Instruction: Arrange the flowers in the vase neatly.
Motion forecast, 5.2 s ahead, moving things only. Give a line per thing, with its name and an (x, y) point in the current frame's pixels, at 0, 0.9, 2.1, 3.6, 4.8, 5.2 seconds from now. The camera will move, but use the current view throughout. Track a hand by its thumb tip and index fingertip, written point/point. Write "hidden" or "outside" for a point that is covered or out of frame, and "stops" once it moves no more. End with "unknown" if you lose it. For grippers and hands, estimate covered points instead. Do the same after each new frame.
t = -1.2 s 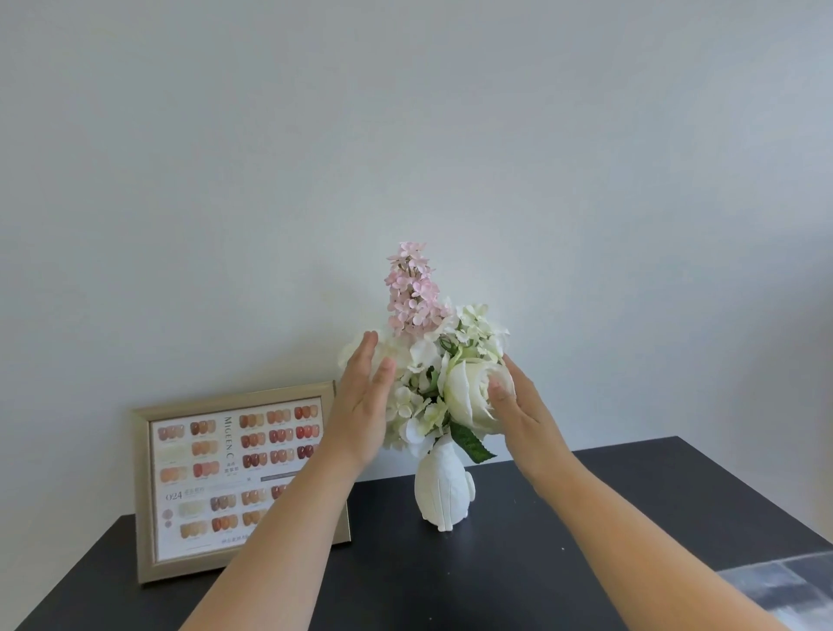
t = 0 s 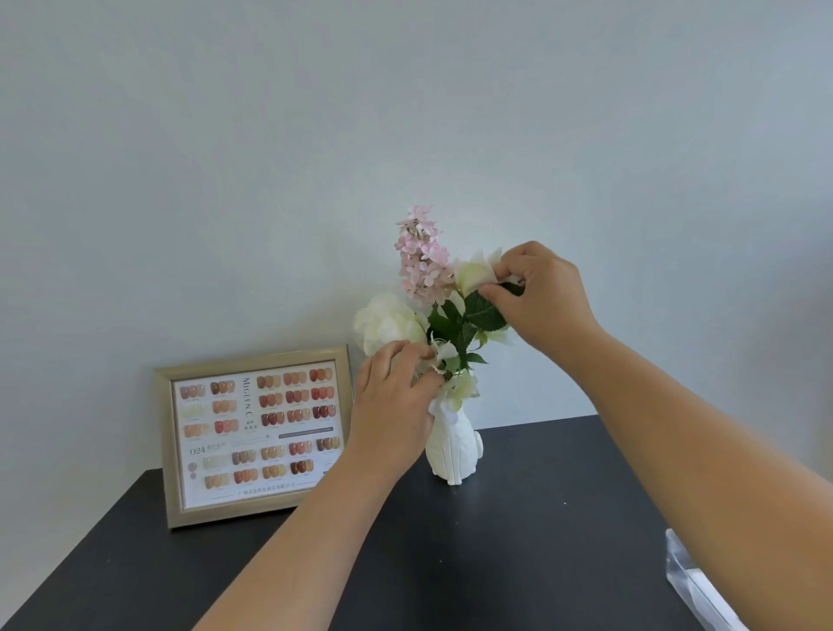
large white rose with green leaves: (479, 276) (462, 224) (510, 166) (447, 304) (474, 337) (476, 341)
white hydrangea sprig: (450, 384) (465, 387) (492, 394) stops
left hand: (426, 402)/(434, 384) (446, 400)/(453, 351) (480, 410)/(464, 360) (490, 423)/(472, 380) (427, 383)/(410, 321) (423, 355)/(407, 322)
right hand: (485, 290)/(494, 285) (470, 233)/(477, 234) (515, 192)/(530, 181) (467, 314)/(471, 319) (507, 313)/(480, 318) (509, 320)/(487, 323)

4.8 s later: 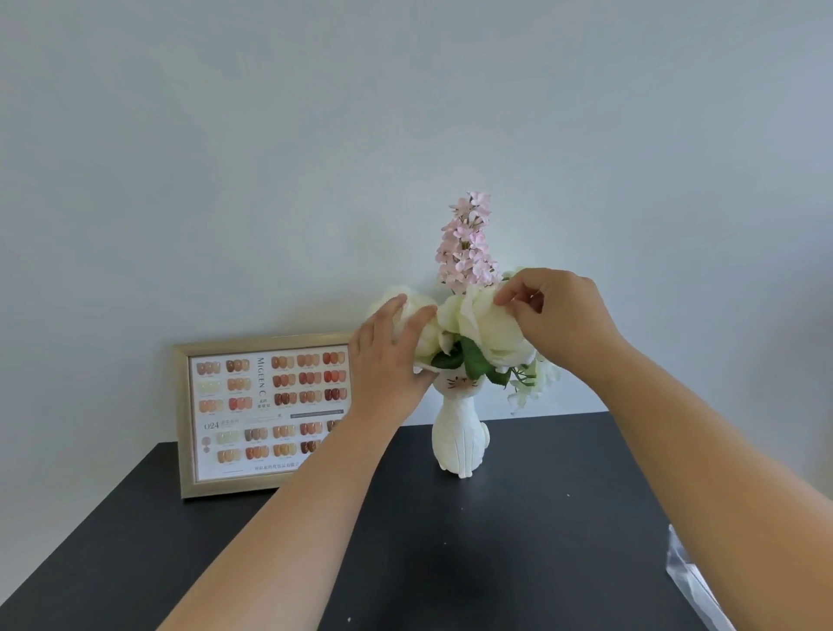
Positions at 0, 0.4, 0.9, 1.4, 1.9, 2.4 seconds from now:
large white rose with green leaves: (492, 325) (494, 330) (464, 336) (479, 331) stops
cream white rose: (411, 325) (412, 320) (404, 319) (402, 325) (418, 340) (420, 341)
white hydrangea sprig: (531, 377) (531, 377) (531, 377) (531, 377) (528, 343) (525, 353)
left hand: (439, 370)/(426, 309) (438, 342)/(423, 309) (430, 337)/(424, 308) (368, 290)/(364, 281) (420, 288)/(410, 274) (409, 283)/(401, 267)
right hand: (524, 305)/(497, 308) (526, 312)/(504, 314) (485, 330)/(467, 324) (568, 290)/(562, 270) (495, 268)/(490, 279) (514, 259)/(510, 289)

